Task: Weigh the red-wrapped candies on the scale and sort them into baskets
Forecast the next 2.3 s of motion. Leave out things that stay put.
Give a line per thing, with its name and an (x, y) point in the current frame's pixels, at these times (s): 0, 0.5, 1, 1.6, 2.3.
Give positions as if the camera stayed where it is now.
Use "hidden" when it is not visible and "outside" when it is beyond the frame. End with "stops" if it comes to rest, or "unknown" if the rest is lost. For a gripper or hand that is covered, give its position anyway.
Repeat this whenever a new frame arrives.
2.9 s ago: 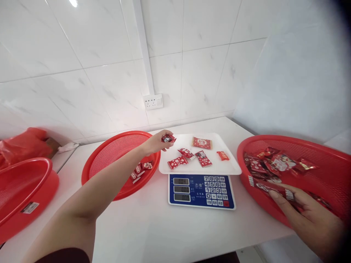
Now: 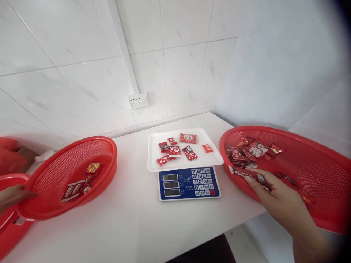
small dark red wrapped candy: (163, 147) (163, 147) (163, 147) (163, 147) (138, 139)

